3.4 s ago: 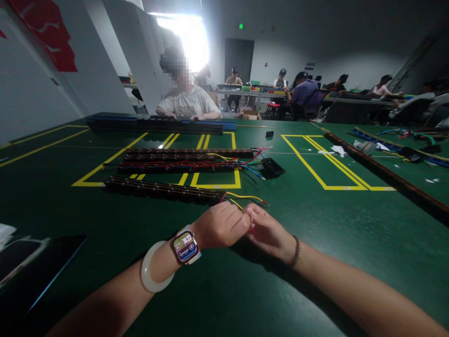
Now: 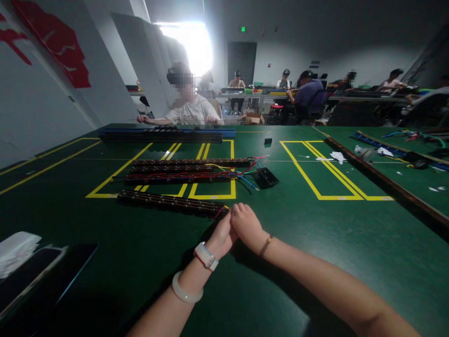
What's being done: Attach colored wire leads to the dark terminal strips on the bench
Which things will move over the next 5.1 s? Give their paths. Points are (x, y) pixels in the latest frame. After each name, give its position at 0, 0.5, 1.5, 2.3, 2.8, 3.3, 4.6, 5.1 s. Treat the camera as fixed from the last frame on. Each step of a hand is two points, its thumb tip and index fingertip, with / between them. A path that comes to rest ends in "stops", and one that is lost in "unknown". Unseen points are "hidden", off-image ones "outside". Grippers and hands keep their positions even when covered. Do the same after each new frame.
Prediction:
left hand: (234, 210)/(240, 210) (234, 213)/(240, 218) (232, 213)/(240, 219) (232, 216)/(238, 214) (234, 218)/(238, 216) (234, 218)/(238, 209) (227, 221)/(220, 228) (210, 200)/(212, 201)
right hand: (235, 219)/(232, 215) (237, 224)/(242, 221) (245, 197)/(247, 197) (234, 230)/(231, 227) (229, 208)/(226, 205) (201, 203)/(204, 205) (243, 208)/(245, 208) (243, 209)/(243, 208)

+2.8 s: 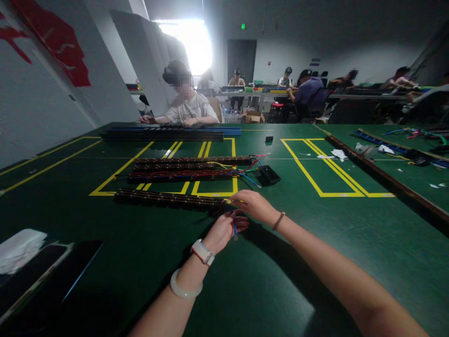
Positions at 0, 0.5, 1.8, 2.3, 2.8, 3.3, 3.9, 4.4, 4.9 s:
left hand: (236, 215)/(240, 212) (237, 214)/(240, 206) (230, 218)/(223, 224) (213, 197)/(214, 199) (236, 219)/(232, 212) (232, 219)/(228, 225) (233, 211)/(238, 210) (235, 214)/(236, 216) (234, 211)/(238, 214)
right hand: (232, 204)/(228, 202) (203, 200)/(206, 202) (245, 205)/(247, 205) (245, 206)/(245, 205) (245, 205)/(244, 204) (240, 217)/(240, 212) (236, 225)/(231, 214) (233, 227)/(236, 219) (245, 218)/(247, 218)

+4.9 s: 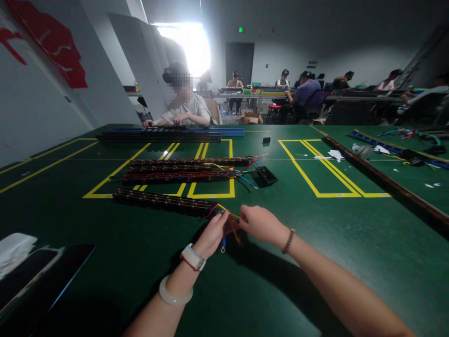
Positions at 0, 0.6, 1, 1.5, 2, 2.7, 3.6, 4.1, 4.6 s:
left hand: (231, 213)/(234, 215) (229, 213)/(233, 220) (228, 213)/(232, 214) (230, 219)/(235, 216) (231, 221)/(234, 213) (230, 215)/(230, 222) (212, 202)/(212, 213) (214, 201)/(215, 203) (229, 219)/(225, 219)
right hand: (242, 220)/(243, 219) (246, 202)/(246, 200) (235, 224)/(226, 221) (214, 207)/(214, 204) (200, 204)/(204, 206) (240, 210)/(241, 210) (241, 206)/(243, 207) (241, 207)/(242, 207) (235, 210)/(238, 205)

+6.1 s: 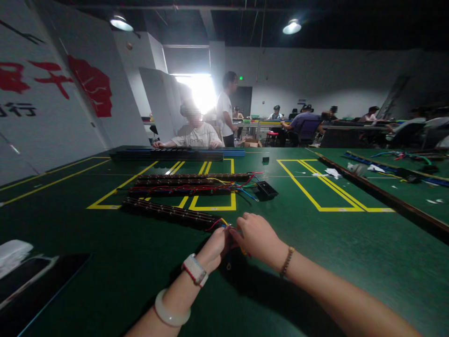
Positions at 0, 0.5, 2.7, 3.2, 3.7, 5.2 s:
right hand: (232, 232)/(239, 233) (246, 223)/(253, 223) (207, 213)/(210, 215) (207, 213)/(211, 215) (221, 207)/(220, 203) (244, 224)/(245, 224)

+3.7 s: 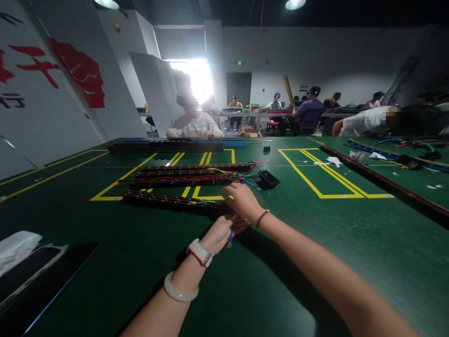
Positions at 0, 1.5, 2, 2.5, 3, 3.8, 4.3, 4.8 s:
left hand: (240, 217)/(243, 217) (219, 199)/(222, 203) (236, 220)/(229, 218) (236, 218)/(234, 225) (239, 211)/(244, 214) (237, 208)/(243, 212) (239, 209)/(241, 216) (238, 210)/(242, 216)
right hand: (223, 196)/(222, 192) (246, 211)/(247, 211) (245, 211)/(246, 208) (243, 218)/(244, 218) (241, 222)/(237, 217) (245, 224)/(251, 227) (252, 208)/(257, 210) (250, 204)/(255, 204)

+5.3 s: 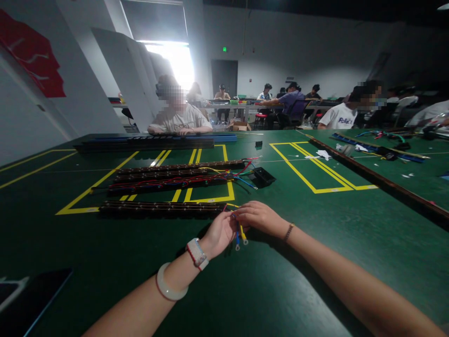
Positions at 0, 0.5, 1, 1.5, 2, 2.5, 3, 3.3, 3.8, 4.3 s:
left hand: (234, 213)/(242, 213) (239, 220)/(240, 215) (235, 217)/(237, 215) (239, 219)/(245, 217) (238, 219)/(235, 230) (235, 228)/(228, 241) (217, 202)/(216, 222) (217, 202)/(214, 219) (236, 222)/(229, 224) (240, 222)/(237, 231)
right hand: (243, 224)/(236, 220) (210, 207)/(215, 209) (206, 211)/(209, 209) (246, 209)/(249, 207) (246, 212)/(249, 211) (246, 214)/(249, 211) (246, 213)/(249, 212) (246, 214)/(250, 212) (246, 214)/(249, 212) (241, 224)/(243, 217)

